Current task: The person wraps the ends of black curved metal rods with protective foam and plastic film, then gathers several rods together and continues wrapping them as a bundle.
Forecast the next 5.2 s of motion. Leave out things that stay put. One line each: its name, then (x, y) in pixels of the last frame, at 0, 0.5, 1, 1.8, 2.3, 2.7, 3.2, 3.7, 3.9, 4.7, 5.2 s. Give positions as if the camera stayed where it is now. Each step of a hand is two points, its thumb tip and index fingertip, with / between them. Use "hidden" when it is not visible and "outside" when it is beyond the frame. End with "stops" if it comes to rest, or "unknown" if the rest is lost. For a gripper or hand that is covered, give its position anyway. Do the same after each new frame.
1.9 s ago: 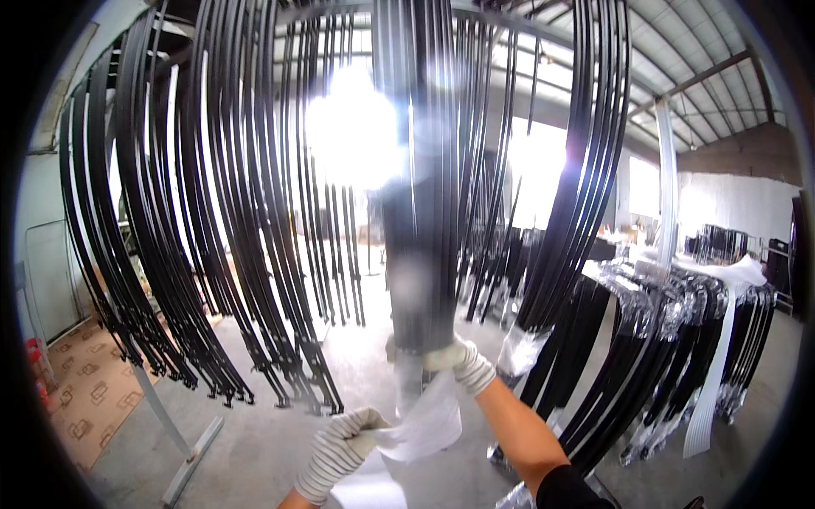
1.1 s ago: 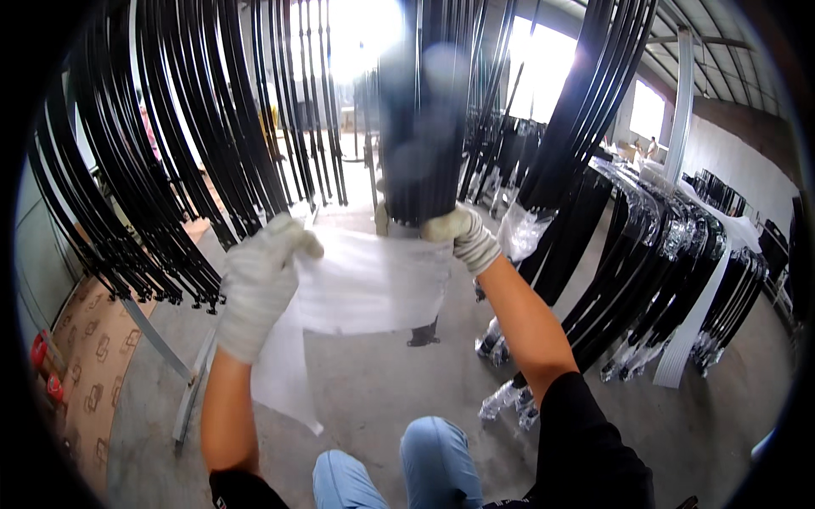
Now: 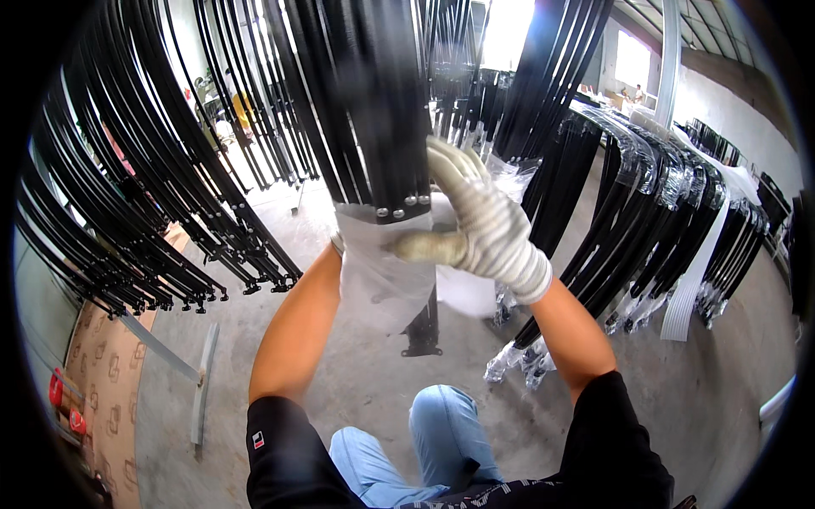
bundle of black metal rods: (369, 115) (386, 110) (387, 109) (379, 111) (376, 123) (374, 110) (354, 116) (353, 129) (365, 126) (396, 121) (404, 107)
white foam sheet: (388, 267) (450, 269) (470, 281) (378, 256) (380, 255) (394, 250) (415, 267) (426, 266) (405, 254) (409, 227) (413, 242)
left hand: (393, 191)/(402, 182) (340, 212)/(360, 172) (395, 196)/(353, 156) (358, 223)/(355, 219) (345, 227)/(345, 210) (405, 207)/(404, 194) (424, 267)/(328, 203) (412, 234)/(350, 192) (397, 254)/(357, 199) (367, 233)/(383, 191) (391, 213)/(405, 203)
right hand: (395, 257)/(417, 143) (463, 264)/(469, 259) (460, 207)/(444, 200) (355, 430)/(357, 411) (384, 227)/(377, 208) (421, 249)/(405, 224) (448, 291)/(447, 283) (505, 342)/(500, 334) (364, 371)/(375, 352) (451, 256)/(460, 209) (446, 231)/(438, 232)

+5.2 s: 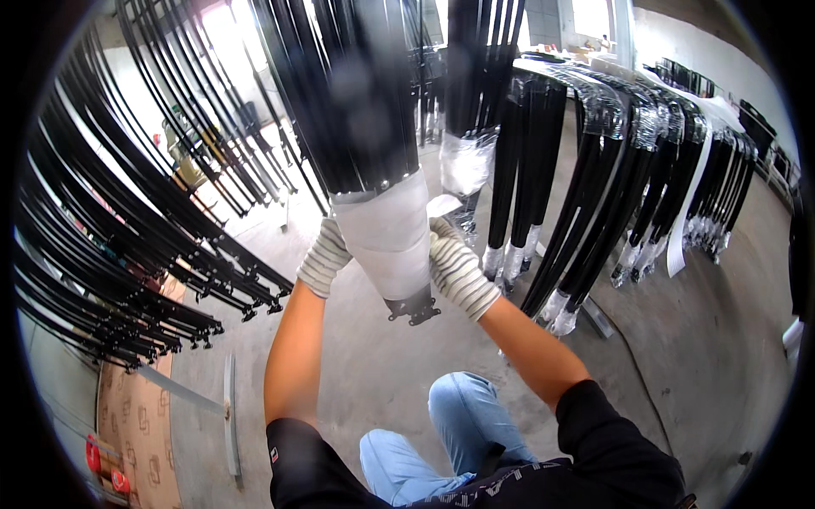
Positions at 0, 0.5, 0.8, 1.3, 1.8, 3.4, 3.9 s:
bundle of black metal rods: (350, 104) (358, 72) (311, 37) (309, 85) (305, 70) (293, 101) (291, 118)
white foam sheet: (388, 235) (394, 232) (359, 240) (362, 234) (366, 248) (334, 220) (316, 217)
small roll of clear plastic film: (609, 67) (609, 67) (609, 67) (609, 67) (617, 73) (400, 277) (391, 290)
left hand: (361, 211)/(373, 198) (349, 209)/(361, 186) (376, 284)/(345, 235) (405, 267)/(335, 216) (391, 274)/(316, 231) (370, 242)/(308, 202) (364, 240)/(305, 206)
right hand: (419, 218)/(412, 220) (450, 249)/(454, 224) (415, 301)/(420, 251) (448, 303)/(420, 250) (614, 60)/(614, 47) (409, 276)/(399, 241) (407, 292)/(405, 264)

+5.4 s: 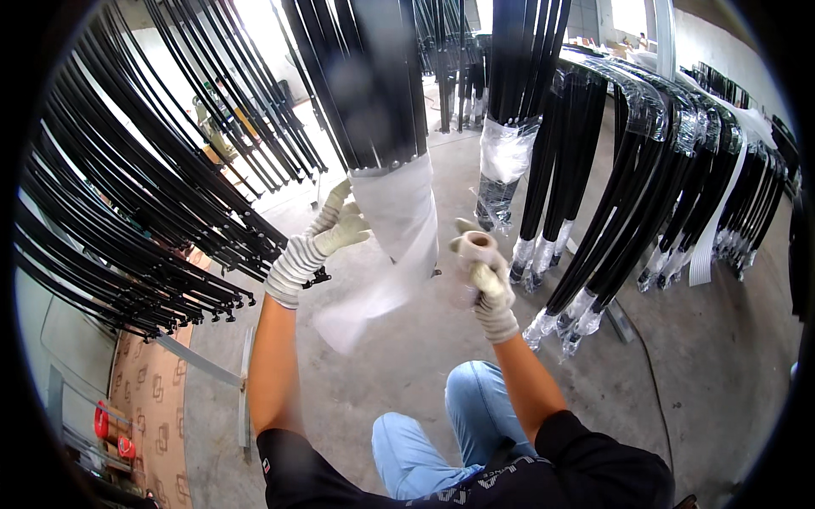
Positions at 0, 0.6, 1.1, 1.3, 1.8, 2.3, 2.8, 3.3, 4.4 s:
bundle of black metal rods: (367, 95) (324, 77) (324, 77) (324, 77) (324, 77) (348, 68) (341, 99) stops
white foam sheet: (395, 235) (384, 222) (367, 262) (361, 197) (411, 221) (394, 231) (366, 263) (380, 256) (380, 205)
small roll of clear plastic film: (472, 265) (461, 235) (432, 210) (465, 179) (463, 112) (496, 136) (412, 177) (442, 174) (466, 262)
left hand: (362, 229)/(353, 183) (372, 213)/(358, 203) (378, 205)/(363, 202) (432, 207)/(413, 208) (385, 157)/(372, 146) (350, 149)/(356, 139) (318, 163)/(290, 140) (371, 257)/(363, 254) (462, 283)/(444, 231)
right hand: (473, 277)/(459, 245) (470, 226)/(445, 202) (450, 218)/(412, 166) (482, 184)/(446, 145) (445, 125)/(442, 94) (498, 131)/(465, 102) (416, 170)/(388, 142) (450, 162)/(422, 135) (510, 275)/(443, 197)

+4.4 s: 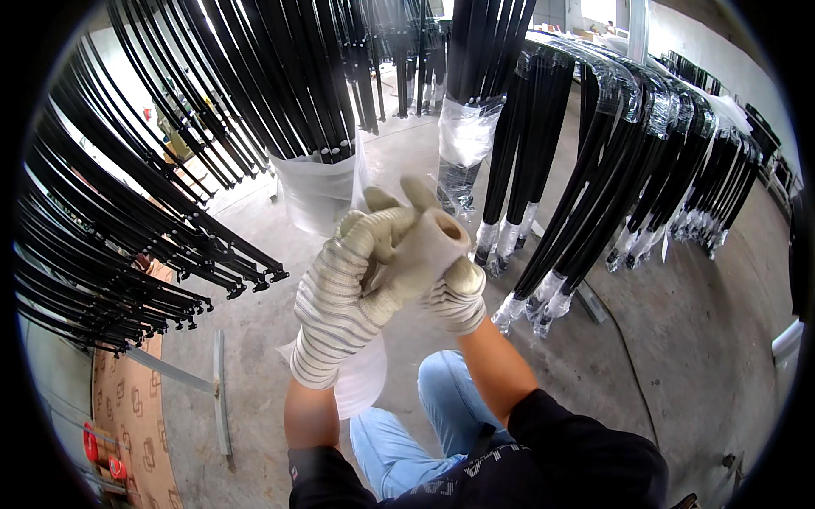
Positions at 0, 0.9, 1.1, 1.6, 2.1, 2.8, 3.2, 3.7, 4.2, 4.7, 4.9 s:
white foam sheet: (325, 197) (319, 195) (319, 195) (323, 202) (318, 202) (396, 227) stops
small roll of clear plastic film: (424, 255) (404, 241) (409, 248) (416, 267) (412, 293) (479, 290) (651, 90) (621, 33) (614, 40) (604, 27) (612, 30)
left hand: (422, 278)/(398, 222) (400, 269)/(385, 233) (398, 270)/(377, 248) (368, 257)/(353, 256) (332, 243)/(320, 240) (290, 246)/(291, 254) (527, 304)/(535, 284) (442, 321)/(439, 309) (423, 321)/(415, 304) (375, 335)/(358, 316) (389, 348)/(351, 337)
right hand: (473, 268)/(397, 185) (437, 251)/(403, 194) (421, 281)/(403, 195) (407, 302)/(386, 231) (445, 274)/(391, 239) (493, 277)/(454, 253) (657, 95)/(648, 60) (617, 7)/(619, 3) (604, 19)/(612, 9) (615, 2)/outside (649, 53)/(648, 35)

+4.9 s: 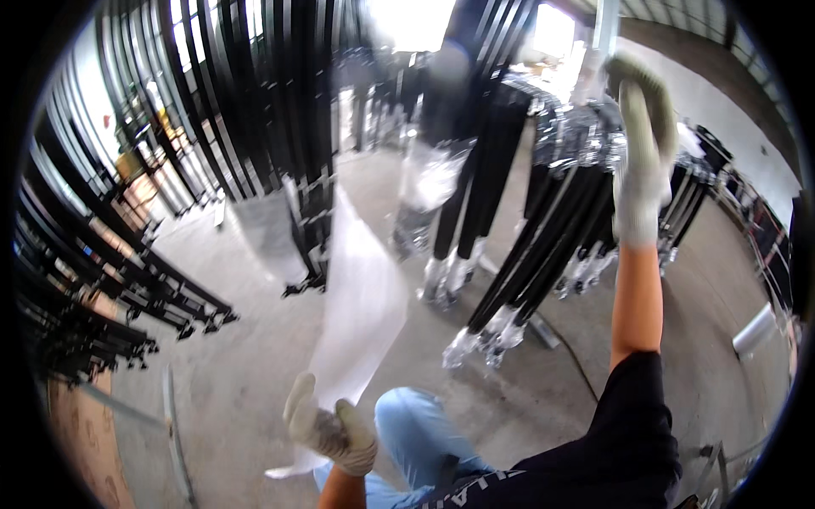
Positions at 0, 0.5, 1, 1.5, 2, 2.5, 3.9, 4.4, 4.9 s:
bundle of black metal rods: (267, 108) (267, 108) (212, 103) (191, 111) (172, 118) (197, 121) (221, 105) (269, 98) (281, 91)
white foam sheet: (357, 299) (313, 322) (260, 328) (213, 341) (265, 331) (234, 328) (251, 275) (301, 265) (314, 250)
left hand: (346, 402)/(307, 395) (291, 374)/(264, 345) (189, 258)/(208, 227) (144, 346)/(135, 311) (259, 252)/(239, 238) (206, 282)/(189, 256) (262, 175)/(259, 171) (348, 151)/(368, 148) (294, 225)/(271, 181)
right hand: (616, 95)/(615, 75) (321, 173)/(331, 106) (268, 141)/(222, 140) (212, 175)/(197, 170) (208, 164)/(184, 179) (234, 200)/(218, 190) (246, 198)/(232, 165) (307, 199)/(300, 178) (348, 205)/(342, 181)

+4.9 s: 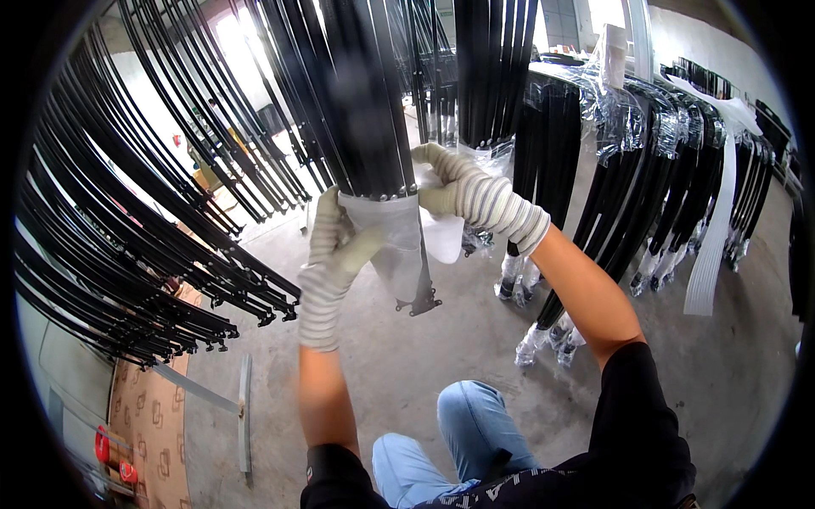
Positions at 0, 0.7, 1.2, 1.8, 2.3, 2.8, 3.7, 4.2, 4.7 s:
bundle of black metal rods: (350, 108) (324, 120) (335, 108) (355, 118) (342, 104) (356, 117) (376, 141) (421, 126) (414, 124)
white foam sheet: (392, 242) (446, 265) (348, 341) (337, 322) (396, 242) (411, 246) (404, 243) (431, 232) (421, 231)
left hand: (371, 219)/(351, 183) (378, 222)/(363, 190) (373, 258)/(355, 233) (398, 272)/(380, 257) (394, 244)/(382, 219) (369, 256)/(365, 226) (381, 291)/(382, 259) (396, 260)/(414, 258) (379, 230)/(370, 226)
right hand: (418, 202)/(413, 182) (506, 282)/(500, 276) (277, 265)/(288, 273) (295, 267)/(313, 254) (400, 234)/(385, 238) (484, 275)/(474, 241) (381, 342)/(377, 316) (486, 320)/(480, 293) (436, 300)/(429, 271)

